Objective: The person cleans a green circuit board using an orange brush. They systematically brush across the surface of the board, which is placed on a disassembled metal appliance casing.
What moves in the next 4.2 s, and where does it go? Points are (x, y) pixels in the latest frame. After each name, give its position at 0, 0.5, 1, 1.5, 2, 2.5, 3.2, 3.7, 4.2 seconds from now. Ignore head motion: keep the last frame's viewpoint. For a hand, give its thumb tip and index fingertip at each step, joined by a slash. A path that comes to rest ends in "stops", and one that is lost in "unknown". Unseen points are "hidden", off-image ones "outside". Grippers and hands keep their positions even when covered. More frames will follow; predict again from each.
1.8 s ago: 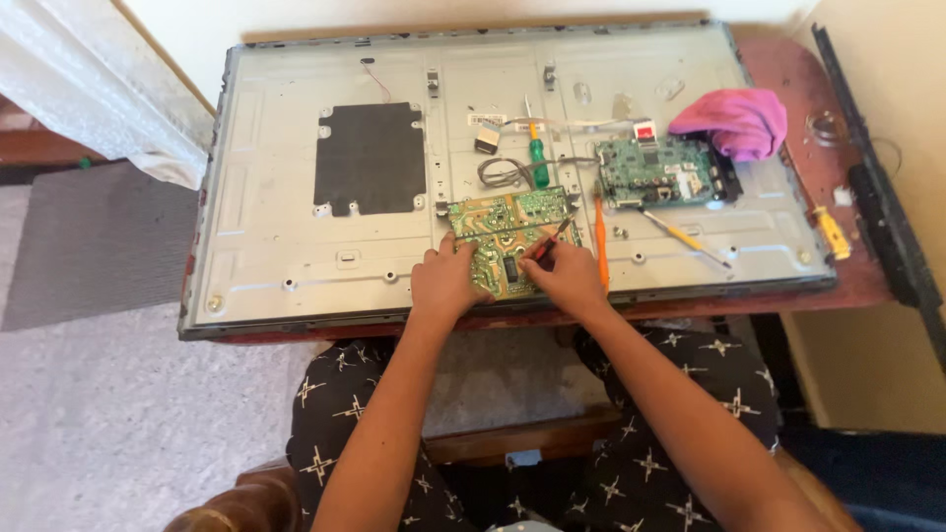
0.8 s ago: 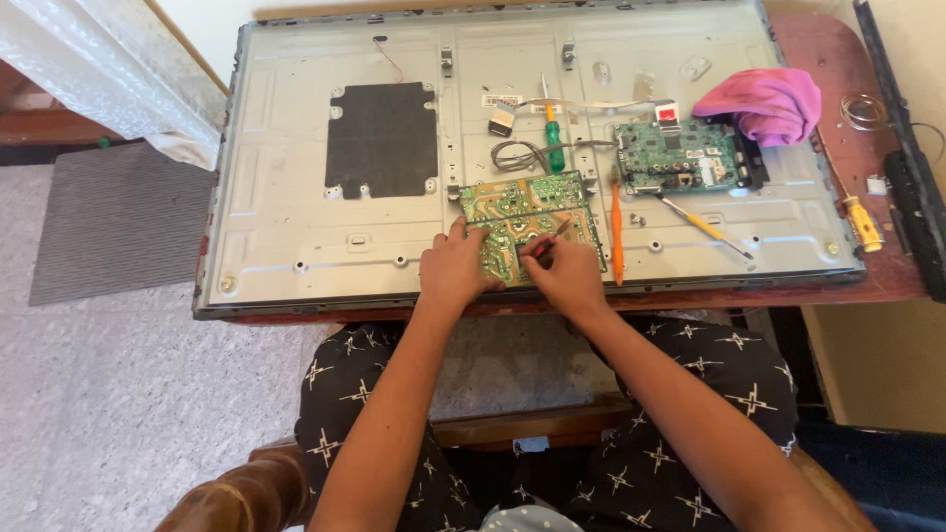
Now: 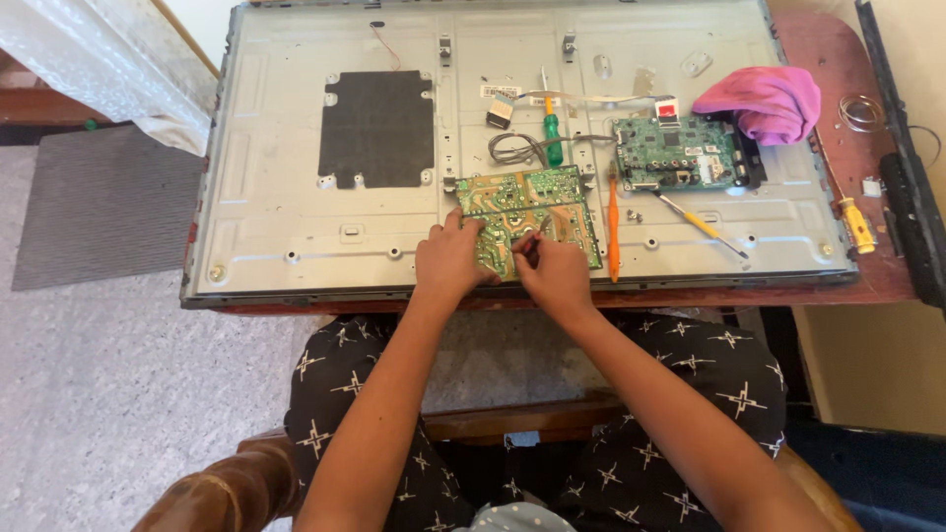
orange toothbrush: (613, 226) (613, 226) (613, 226) (613, 226) (613, 226) (616, 213) (587, 276) (566, 236) (568, 234)
small thin metal scraping tool: (532, 239) (525, 237) (531, 235) (553, 225) (681, 201) (601, 218) hidden hidden hidden
right hand: (516, 255)/(526, 255) (514, 253)/(522, 250) (515, 250)/(526, 252) (537, 238)/(551, 241) (679, 217)/(689, 207) (618, 243)/(624, 208) (607, 290)/(571, 267) (609, 256)/(576, 235) (603, 254)/(575, 231)

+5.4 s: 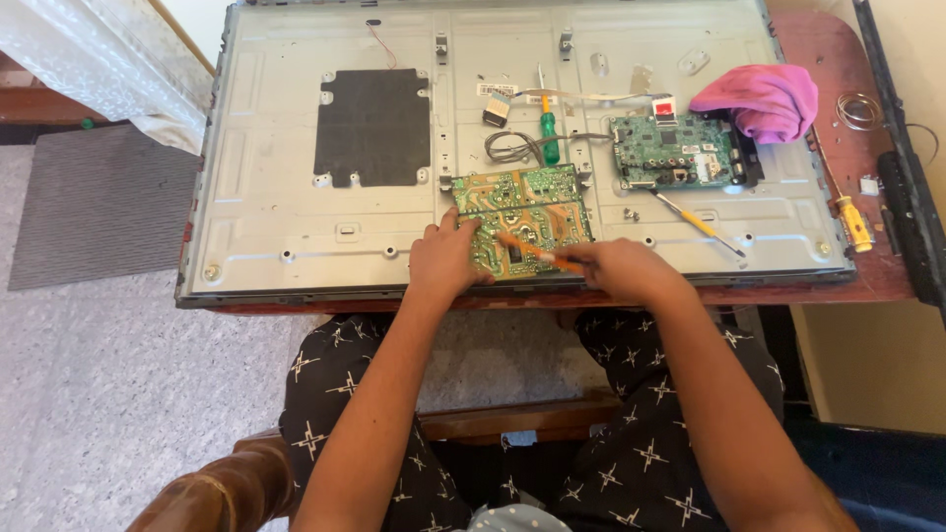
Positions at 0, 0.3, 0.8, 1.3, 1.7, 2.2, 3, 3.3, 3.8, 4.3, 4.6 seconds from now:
orange toothbrush: (545, 257) (553, 238) (552, 236) (550, 247) (548, 264) (552, 273) (600, 191) (608, 197) (608, 206) stops
small thin metal scraping tool: hidden hidden hidden hidden hidden hidden hidden hidden (619, 186) (611, 212) (575, 219)
right hand: (589, 274)/(561, 253) (593, 262)/(570, 236) (591, 257)/(566, 233) (593, 269)/(562, 244) (602, 287)/(558, 258) (613, 287)/(564, 269) (627, 224)/(619, 193) (630, 228)/(625, 202) (620, 212)/(618, 194) (600, 220)/(607, 203) (574, 224)/(579, 213)

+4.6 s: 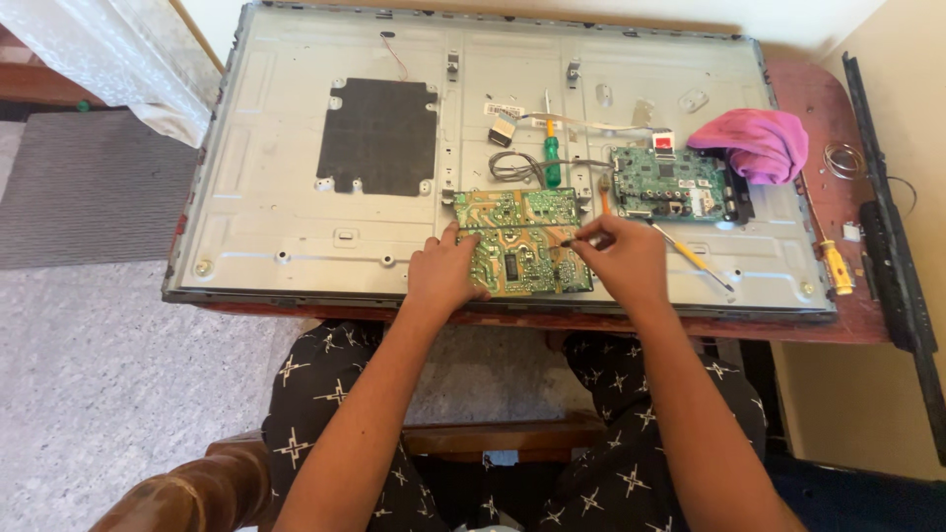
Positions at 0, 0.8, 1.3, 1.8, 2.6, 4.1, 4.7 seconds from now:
right hand: (576, 246)/(581, 236) (585, 268)/(563, 256) (591, 264)/(564, 250) (587, 254)/(563, 240) (592, 263)/(567, 252) stops

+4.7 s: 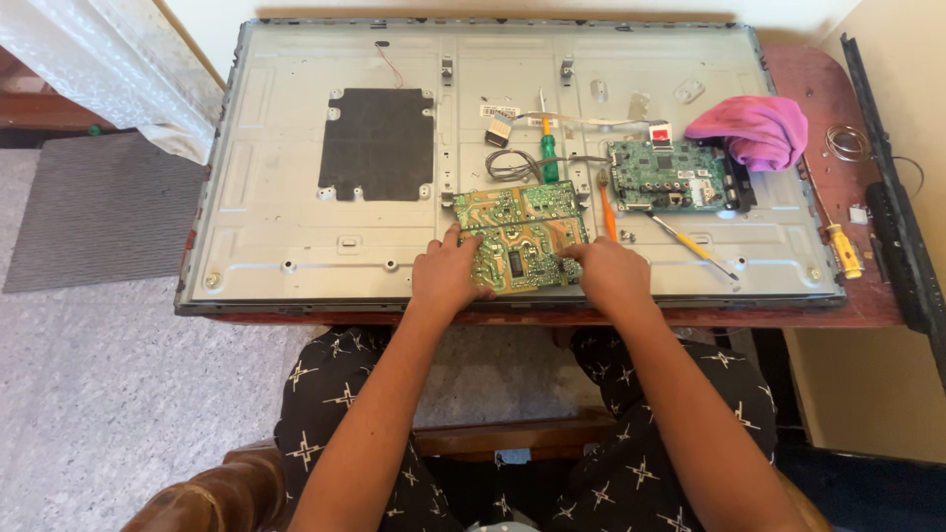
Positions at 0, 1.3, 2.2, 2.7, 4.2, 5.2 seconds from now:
right hand: (594, 264)/(562, 254) (578, 244)/(556, 241) (583, 251)/(559, 240) (576, 255)/(560, 246) (578, 249)/(557, 242) (582, 272)/(560, 258)

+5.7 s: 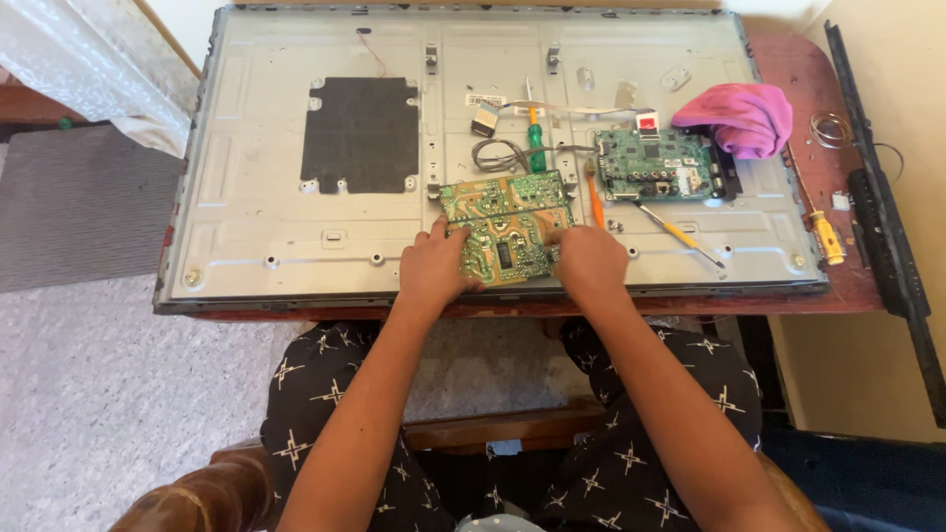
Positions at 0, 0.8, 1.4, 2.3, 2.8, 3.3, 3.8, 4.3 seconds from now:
right hand: (571, 263)/(549, 247) (573, 254)/(551, 245) (530, 273)/(516, 265) (524, 266)/(505, 262) (529, 272)/(506, 268) (529, 272)/(508, 266) (535, 278)/(514, 269) (528, 280)/(512, 272)

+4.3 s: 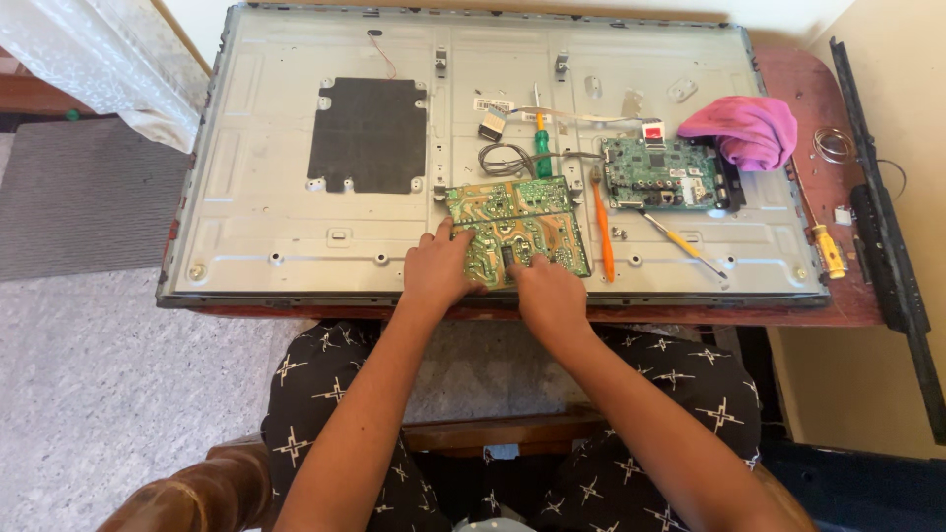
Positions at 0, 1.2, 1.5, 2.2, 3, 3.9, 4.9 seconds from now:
right hand: (529, 283)/(514, 275) (520, 284)/(504, 273) (520, 276)/(503, 260) (522, 278)/(504, 270) (553, 279)/(535, 275) (534, 268)/(514, 274) (538, 280)/(521, 276)

